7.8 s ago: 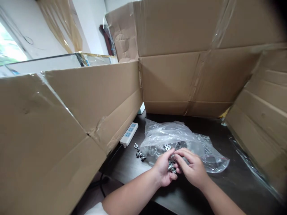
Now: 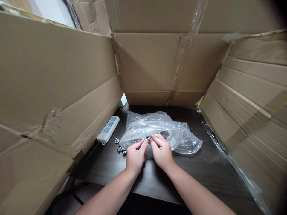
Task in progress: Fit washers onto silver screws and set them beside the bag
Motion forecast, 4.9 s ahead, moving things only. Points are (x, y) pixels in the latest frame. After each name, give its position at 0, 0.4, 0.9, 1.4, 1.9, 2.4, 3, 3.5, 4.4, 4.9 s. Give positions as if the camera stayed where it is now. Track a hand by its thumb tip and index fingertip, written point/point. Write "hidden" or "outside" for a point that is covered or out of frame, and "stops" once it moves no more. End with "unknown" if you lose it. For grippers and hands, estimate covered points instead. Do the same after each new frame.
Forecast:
silver screw: (148, 139) (148, 139) (150, 142) (149, 144) (153, 143) (158, 139) stops
left hand: (149, 141)/(149, 144) (147, 141)/(147, 144) (149, 142)/(149, 146) (149, 143)/(147, 149) (152, 143)/(152, 148) (158, 140)/(159, 145) (159, 141)/(164, 143) (157, 141)/(161, 141) (158, 141)/(162, 144) (159, 141)/(160, 148)

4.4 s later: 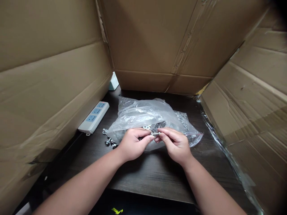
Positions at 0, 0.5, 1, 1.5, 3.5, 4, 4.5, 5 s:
left hand: (155, 136)/(159, 140) (156, 137)/(157, 144) (156, 136)/(152, 146) (157, 138)/(157, 146) (155, 134)/(151, 137) (153, 133)/(151, 133) (153, 132)/(150, 137) (156, 138)/(155, 140)
right hand: (161, 135)/(156, 131) (163, 134)/(158, 127) (163, 131)/(157, 138) (161, 132)/(157, 143) unknown

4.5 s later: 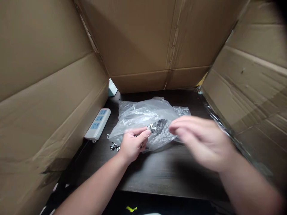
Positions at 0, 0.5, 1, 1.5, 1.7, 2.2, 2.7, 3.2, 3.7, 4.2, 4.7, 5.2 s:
silver screw: (151, 129) (157, 134) (158, 135) (158, 134) (157, 135) (159, 136) stops
silver washer: (150, 128) (155, 133) (157, 135) (156, 134) (155, 135) (156, 136) stops
left hand: (152, 131)/(150, 136) (155, 136)/(156, 138) (156, 138)/(159, 137) (154, 136)/(158, 135) (154, 137)/(158, 136) (156, 138)/(159, 136) (157, 142)/(161, 139) (157, 143)/(162, 140) (156, 140)/(160, 138) (156, 139)/(158, 136) (157, 141)/(161, 138) (157, 140)/(160, 138)
right hand: (176, 135)/(168, 130) (160, 135)/(156, 135) (162, 137)/(158, 134) (163, 140)/(160, 129) (162, 139)/(159, 135) (162, 143)/(160, 130) (166, 134)/(161, 143) (163, 139)/(163, 148) (163, 140)/(160, 139) (163, 143)/(161, 136) (163, 136)/(163, 146) (162, 141)/(159, 137)

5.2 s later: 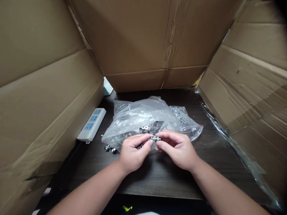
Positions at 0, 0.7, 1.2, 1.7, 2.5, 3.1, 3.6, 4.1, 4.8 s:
left hand: (152, 142)/(156, 140) (151, 141)/(154, 138) (153, 147)/(160, 142) (153, 142)/(158, 142) (153, 143)/(157, 144) (153, 143)/(156, 141) (154, 146)/(160, 146) (153, 142)/(156, 140) (153, 142)/(155, 140)
right hand: (158, 143)/(155, 139) (158, 144)/(156, 136) (160, 137)/(160, 151) (158, 142)/(154, 140) (158, 144)/(155, 142) (157, 145)/(156, 137) (157, 140)/(159, 151) (158, 145)/(156, 141) (158, 144)/(157, 137)

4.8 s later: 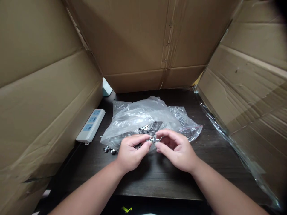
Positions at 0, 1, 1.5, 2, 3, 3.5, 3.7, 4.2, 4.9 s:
right hand: (157, 144)/(156, 137) (156, 145)/(156, 140) (158, 139)/(158, 150) (156, 146)/(156, 142) (157, 143)/(156, 146) (157, 146)/(156, 142) (156, 145)/(155, 145) (158, 146)/(157, 142) (156, 147)/(155, 140)

